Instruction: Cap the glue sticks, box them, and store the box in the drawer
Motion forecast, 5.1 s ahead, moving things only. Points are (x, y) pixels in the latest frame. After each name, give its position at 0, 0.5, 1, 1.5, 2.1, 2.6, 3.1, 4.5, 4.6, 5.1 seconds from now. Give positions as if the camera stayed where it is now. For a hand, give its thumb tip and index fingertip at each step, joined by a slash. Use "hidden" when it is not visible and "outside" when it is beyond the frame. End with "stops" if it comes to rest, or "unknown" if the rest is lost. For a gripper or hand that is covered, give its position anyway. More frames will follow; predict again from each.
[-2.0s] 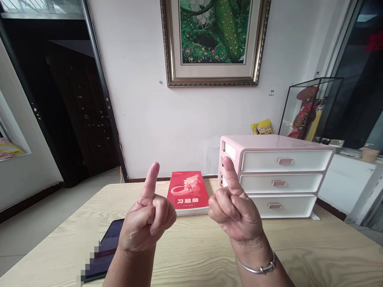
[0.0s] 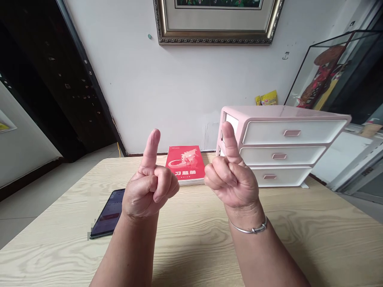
white bottom drawer with pink handle: (271, 178) (271, 178) (271, 178) (271, 178) (269, 178) (275, 183) (293, 206) (300, 210) stops
clear plastic box with hinged lid: hidden hidden hidden hidden hidden hidden (278, 195) (278, 195) (275, 193) (269, 186)
left hand: (167, 181)/(156, 129) (165, 186)/(156, 133) (177, 203)/(181, 187) (176, 209)/(180, 204) (175, 210)/(180, 209) stops
right hand: (220, 163)/(220, 123) (227, 171)/(220, 130) (215, 204)/(207, 187) (273, 180)/(268, 184) (268, 173)/(265, 177) (269, 178)/(270, 182) (293, 205)/(292, 211) (269, 195)/(265, 178) (269, 189)/(265, 176) (268, 198)/(262, 180)

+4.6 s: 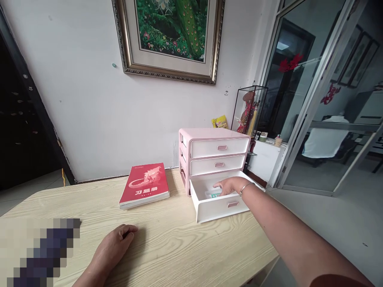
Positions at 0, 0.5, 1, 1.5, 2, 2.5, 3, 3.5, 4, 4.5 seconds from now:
white bottom drawer with pink handle: (230, 201) (230, 201) (230, 201) (230, 201) (230, 201) (230, 201) (222, 190) (216, 183) stops
clear plastic box with hinged lid: (214, 192) (211, 188) (210, 189) (221, 179) (174, 262) (175, 255) (175, 255) (175, 255) (175, 255) (162, 238)
green and white glue stick: hidden hidden hidden hidden (174, 262) (172, 254) (172, 254) (172, 254) (173, 254) hidden
green and white glue stick: hidden hidden hidden hidden (174, 275) (171, 266) (171, 266) (171, 266) (172, 266) hidden
left hand: (131, 234)/(136, 231) (131, 234)/(136, 231) (130, 234)/(136, 231) (131, 235)/(136, 231) (133, 234)/(138, 230) (135, 235)/(139, 233) (135, 235)/(139, 233) (135, 235)/(139, 233) (152, 248)/(156, 228) (154, 253)/(155, 227)
right hand: (215, 192)/(214, 181) (214, 199)/(211, 186) (216, 197)/(209, 181) (228, 189)/(221, 172) outside/(169, 244) (208, 222)/(209, 219) (216, 194)/(219, 195) (209, 186)/(211, 185) (189, 284)/(182, 239) (171, 250)/(166, 224)

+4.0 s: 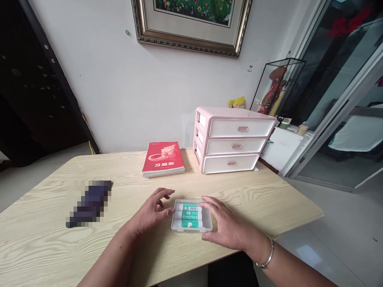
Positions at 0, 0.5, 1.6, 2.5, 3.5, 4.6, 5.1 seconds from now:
clear plastic box with hinged lid: (191, 217) (180, 203) (174, 197) (176, 203) (170, 204) (181, 206) (194, 205)
green and white glue stick: (190, 208) hidden hidden hidden hidden (180, 202) (192, 199)
green and white glue stick: (189, 216) hidden hidden hidden hidden (181, 207) (194, 206)
green and white glue stick: (189, 224) hidden hidden hidden hidden (182, 212) (194, 212)
left hand: (174, 208)/(176, 194) (174, 212)/(175, 194) (172, 201)/(170, 190) (175, 223)/(176, 193) (173, 221)/(177, 197) (172, 202)/(175, 193) (172, 195)/(170, 189)
right hand: (205, 238)/(199, 205) (189, 212)/(184, 192) (188, 196)/(186, 192) (178, 210)/(173, 205) (178, 203)/(171, 199) (196, 212)/(194, 195) (207, 214)/(204, 215)

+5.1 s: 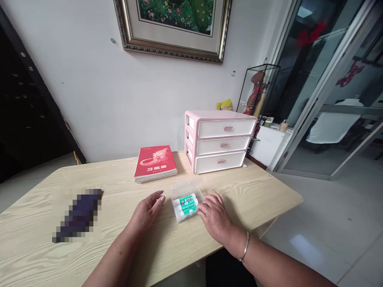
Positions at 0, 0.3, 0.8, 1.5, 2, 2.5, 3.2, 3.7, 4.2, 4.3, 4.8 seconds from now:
clear plastic box with hinged lid: (187, 204) (214, 193) (230, 189) stops
green and white glue stick: (186, 199) (210, 189) (226, 187) (223, 187) (222, 186) (222, 185) (223, 186) (223, 185) (222, 184) (221, 189) (186, 211)
green and white glue stick: (187, 206) (210, 194) (227, 191) (223, 192) (222, 191) (222, 191) (223, 191) (222, 190) (220, 190) (217, 195) (194, 208)
green and white glue stick: (189, 211) (212, 199) (228, 196) stops
left hand: (165, 197)/(163, 192) (164, 198)/(163, 197) (164, 200)/(163, 202) (163, 203)/(164, 205) (163, 203)/(164, 206) (163, 203)/(164, 206) (163, 204)/(165, 206) (163, 205)/(166, 202) (162, 201)/(166, 200) (171, 200)/(173, 200) (198, 202)/(196, 206)
right hand: (201, 211)/(198, 212) (222, 203)/(219, 203) (238, 195)/(235, 195) (233, 197)/(229, 193) (230, 196)/(225, 188) (229, 193)/(225, 181) (228, 191)/(226, 187) unknown

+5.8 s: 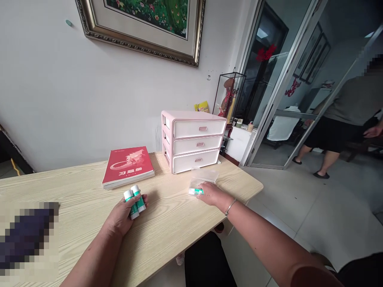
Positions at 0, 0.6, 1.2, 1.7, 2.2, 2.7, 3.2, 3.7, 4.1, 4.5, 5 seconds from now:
clear plastic box with hinged lid: (202, 185) (202, 185) (202, 185) (202, 185) (202, 185) (202, 185) (204, 178) stops
green and white glue stick: (131, 204) (132, 204) (132, 204) (132, 205) (129, 198) (136, 197) (140, 194) (134, 195) (130, 195) (126, 195) (123, 187)
green and white glue stick: (138, 199) (139, 200) (139, 201) (138, 201) (134, 199) (141, 194) (146, 191) (143, 190) (135, 187) stops
green and white glue stick: (197, 191) (200, 189) (198, 184) (156, 191) (142, 192) (149, 192) (149, 192) (152, 186) (145, 184) (146, 187) (143, 185)
left hand: (142, 196)/(140, 193) (143, 197)/(140, 194) (143, 197)/(140, 193) (142, 196)/(140, 192) (138, 195)/(125, 183) (145, 197)/(141, 185) (151, 205)/(152, 191) (141, 203)/(146, 192) (132, 198)/(139, 185) (124, 203)/(128, 187) (121, 191)/(125, 183)
right hand: (198, 197)/(197, 191) (199, 195)/(198, 190) (193, 188)/(195, 184) (154, 190)/(154, 185) (142, 197)/(141, 185) (172, 204)/(166, 191) (207, 187)/(199, 185) (154, 192)/(151, 185) (150, 189)/(145, 184) (153, 192)/(148, 186) (151, 181)/(148, 180)

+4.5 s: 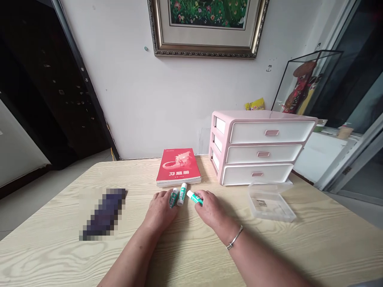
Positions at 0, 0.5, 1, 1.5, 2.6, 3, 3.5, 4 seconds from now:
green and white glue stick: (174, 198) (172, 190) (194, 206) (194, 211) (193, 221) (175, 192) stops
small white glue stick cap: hidden hidden hidden hidden hidden (213, 188) (207, 195) (207, 190)
left hand: (171, 206)/(175, 190) (171, 194)/(174, 185) (195, 211)/(199, 198) (200, 213)/(198, 215) (199, 207)/(202, 221) (177, 194)/(176, 193) (174, 193)/(174, 186) (182, 196)/(177, 200)
right hand: (199, 203)/(195, 194) (199, 190)/(196, 188) (199, 189)/(196, 197) (199, 198)/(193, 199) (202, 196)/(195, 199) (214, 184)/(211, 186) (205, 196)/(204, 189) (206, 191)/(205, 188)

